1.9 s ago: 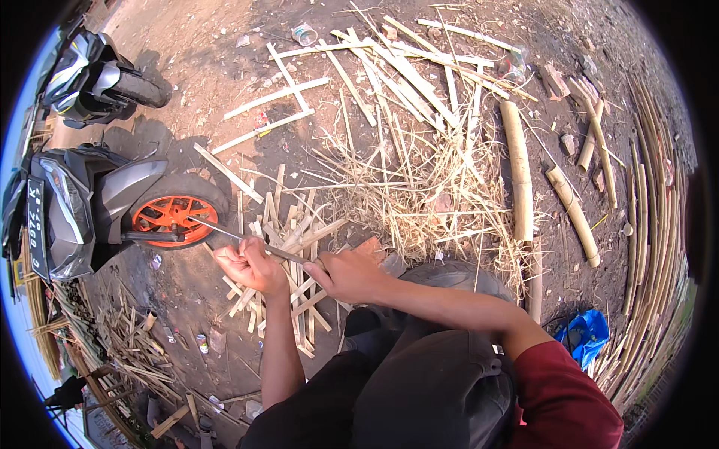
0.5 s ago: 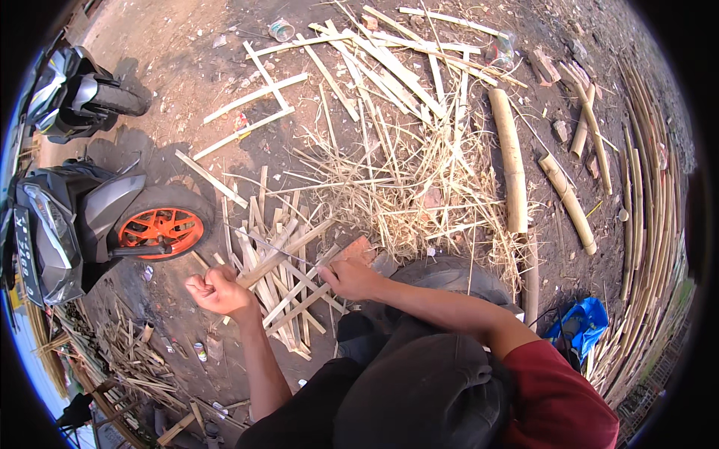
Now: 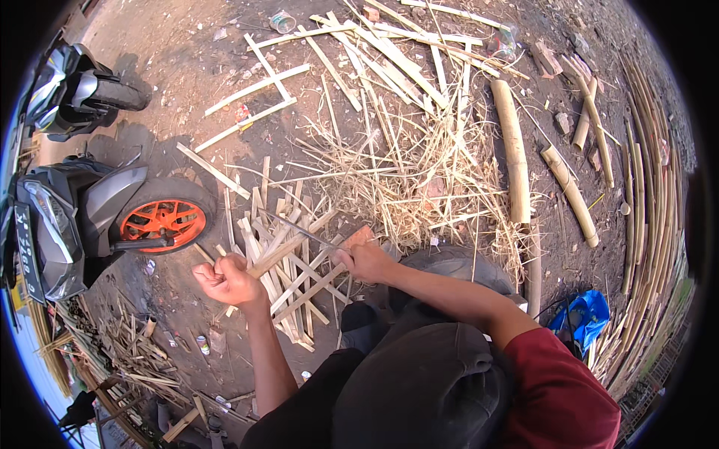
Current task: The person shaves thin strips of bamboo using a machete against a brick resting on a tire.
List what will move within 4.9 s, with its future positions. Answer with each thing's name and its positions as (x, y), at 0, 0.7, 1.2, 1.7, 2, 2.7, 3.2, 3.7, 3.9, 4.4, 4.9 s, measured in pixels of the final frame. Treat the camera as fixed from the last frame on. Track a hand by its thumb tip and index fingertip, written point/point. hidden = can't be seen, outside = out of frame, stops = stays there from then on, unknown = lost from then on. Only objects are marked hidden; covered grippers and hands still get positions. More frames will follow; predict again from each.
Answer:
machete: (315, 238) (302, 254) (290, 247) (289, 244) (305, 242) (335, 230) (359, 226) (358, 221) (368, 206) (378, 169) (300, 174)
flat bamboo strip: (281, 253) (282, 256) (284, 257) (278, 258) (278, 254) (282, 250) (279, 256) (261, 264) (262, 275) (268, 274) (260, 256)
left hand: (226, 257)/(215, 274) (224, 261)/(212, 278) (240, 267)/(226, 283) (230, 267)/(217, 284) (224, 259)/(212, 276) (220, 255)/(208, 270) (237, 256)/(223, 272) (215, 277)/(210, 278) (234, 288)/(233, 285) (217, 260)/(236, 273) (223, 235)/(244, 241)
right hand: (342, 253)/(356, 260) (313, 262)/(330, 270) (328, 261)/(342, 265) (336, 250)/(352, 259) (351, 241)/(365, 248) (362, 242)/(374, 250) (372, 240)/(387, 247) (373, 226)/(391, 240) (387, 224)/(403, 244) (401, 193)/(428, 204) (323, 199)/(345, 209)

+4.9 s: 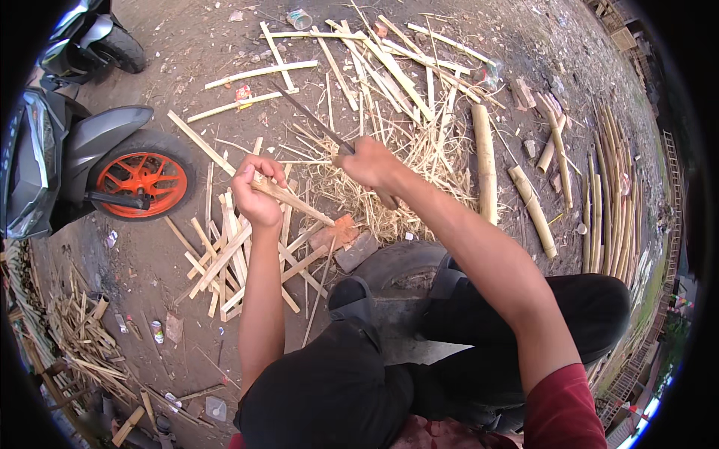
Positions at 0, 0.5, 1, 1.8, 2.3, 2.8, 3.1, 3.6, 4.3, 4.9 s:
machete: (329, 132) (333, 202) (349, 237) (326, 184) (332, 218) (349, 245) (327, 205) (357, 250) (352, 234) (360, 256)
flat bamboo strip: (281, 195) (294, 195) (284, 195) (288, 204) (285, 206) (281, 213) (280, 215) (281, 214) (294, 216) (289, 221)
left hand: (249, 166)/(267, 178) (228, 159)/(245, 168) (210, 167)/(230, 176) (212, 176)/(229, 188) (209, 182)/(227, 193) (197, 194)/(215, 199) (200, 196)/(218, 203) (202, 195)/(220, 205) (217, 192)/(234, 204) (218, 192)/(234, 206)
right hand: (347, 158)/(362, 172) (347, 223)/(355, 247) (357, 242)/(369, 259) (348, 212)/(347, 231) (353, 238)/(367, 255) (359, 246)/(370, 268) (352, 236)/(363, 255) (361, 249)/(377, 265) (369, 253)/(381, 270) (371, 262)/(388, 287)

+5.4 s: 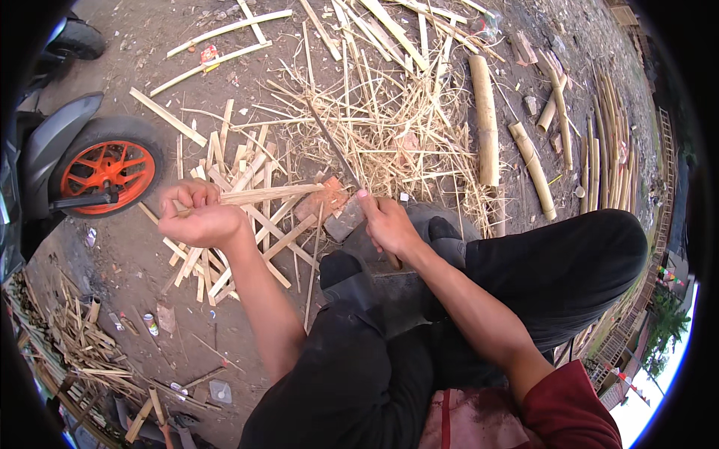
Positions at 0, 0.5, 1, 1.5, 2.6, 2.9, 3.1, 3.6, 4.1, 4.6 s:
machete: (348, 168) (343, 166) (342, 210) (326, 163) (346, 209) (349, 217) (328, 184) (340, 209) (354, 218) (345, 209)
flat bamboo strip: (256, 195) (268, 174) (271, 164) (260, 174) (253, 182) (255, 180) (255, 186) (254, 184) (259, 189) (257, 194)
left hand: (169, 191)/(191, 201) (182, 134)/(204, 149) (181, 119)/(208, 134) (158, 142)/(179, 151) (145, 166)/(170, 154) (149, 156)/(172, 162) (148, 168)/(171, 173) (151, 167)/(175, 175) (150, 175)/(170, 184) (148, 188)/(171, 195)
right hand: (363, 191)/(373, 227) (359, 189)/(369, 220) (361, 223)/(372, 239) (347, 202)/(357, 224) (357, 217)/(372, 232) (359, 224)/(374, 240) (349, 206)/(360, 222) (357, 221)/(369, 244) (363, 222)/(378, 248) (356, 213)/(370, 236)

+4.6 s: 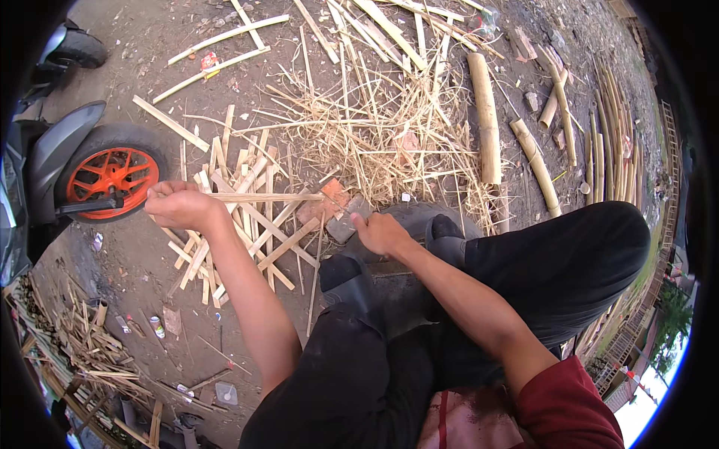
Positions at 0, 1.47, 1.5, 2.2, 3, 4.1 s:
machete: (344, 210) (352, 118) (351, 118) (260, 197) (373, 74) (271, 234)
flat bamboo strip: (253, 198) (311, 204) (312, 200) (265, 183) (279, 241) (275, 210)
left hand: (148, 194)/(170, 200) (243, 283)/(267, 276) (255, 269)/(273, 257) (281, 225)/(286, 237) (282, 296)/(289, 318) (281, 270)/(293, 289)
right hand: (354, 214)/(370, 236) (318, 158)/(327, 161) (317, 158)/(328, 161) (320, 193)/(325, 177) (406, 100)/(414, 97) (329, 201)/(329, 187)

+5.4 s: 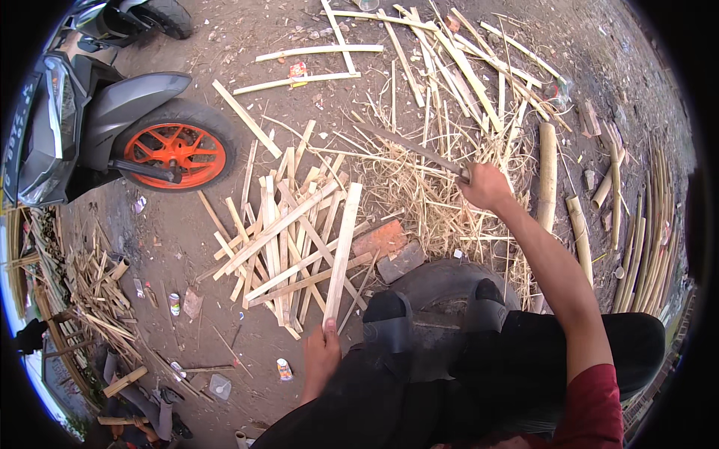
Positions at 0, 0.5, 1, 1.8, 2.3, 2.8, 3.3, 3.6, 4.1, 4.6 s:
machete: (427, 154) (388, 172) (370, 191) (476, 146) (440, 144) (435, 172) (356, 224) (364, 222) (397, 171) (376, 236)
flat bamboo strip: (339, 265) (351, 280) (347, 269) (334, 249) (365, 267) (368, 292) (364, 259) (356, 270) (334, 271) (347, 286)
left hand: (330, 323)/(332, 338) (333, 340)/(342, 363) (334, 322)/(335, 339) (328, 303)/(335, 318) (349, 309)/(356, 321) (373, 274)/(379, 288) (363, 262)/(364, 275) (355, 277)/(355, 288) (333, 272)/(340, 291) (345, 295)/(351, 312)
right hand: (464, 183)/(472, 180) (445, 186)/(452, 181) (425, 221)/(432, 211) (474, 164)/(482, 177) (395, 185)/(399, 193) (407, 202)/(406, 212) (407, 239)/(417, 235) (416, 214)/(421, 206) (439, 194)/(446, 191) (432, 207)/(435, 202)

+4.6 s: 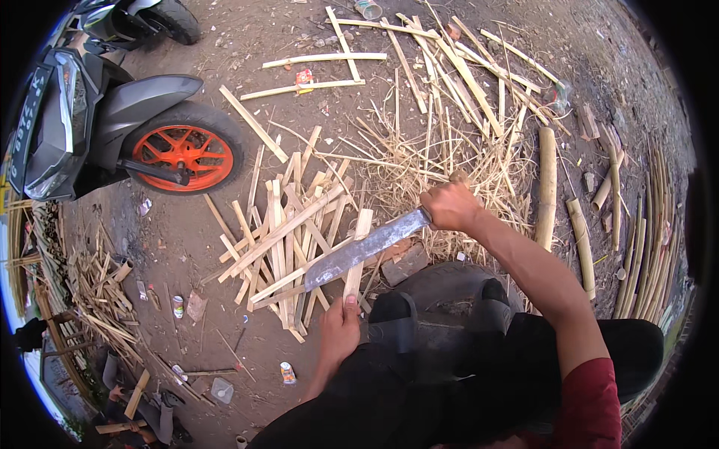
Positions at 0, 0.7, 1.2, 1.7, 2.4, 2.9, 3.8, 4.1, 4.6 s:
machete: (380, 239) (353, 221) (420, 170) (403, 137) (404, 191) (440, 228) (427, 192) (394, 216) (399, 244)
flat bamboo strip: (352, 287) (341, 281) (352, 304) (343, 247) (404, 230) (419, 262) (395, 257) (409, 258) (403, 264)
left hand: (350, 296)/(356, 313) (340, 284)/(344, 300) (347, 320)/(352, 335) (343, 251)/(354, 256) (409, 218)/(417, 224) (429, 255)/(422, 274) (400, 255)/(397, 273) (414, 260)/(410, 272) (408, 268)/(402, 273)
right hand: (434, 211)/(436, 205) (421, 228)/(429, 220) (485, 174)/(487, 175) (446, 175)/(463, 180) (453, 228)/(485, 213) (485, 235)/(512, 213) (484, 221)/(500, 221) (444, 243)/(472, 227) (450, 260)/(474, 236)

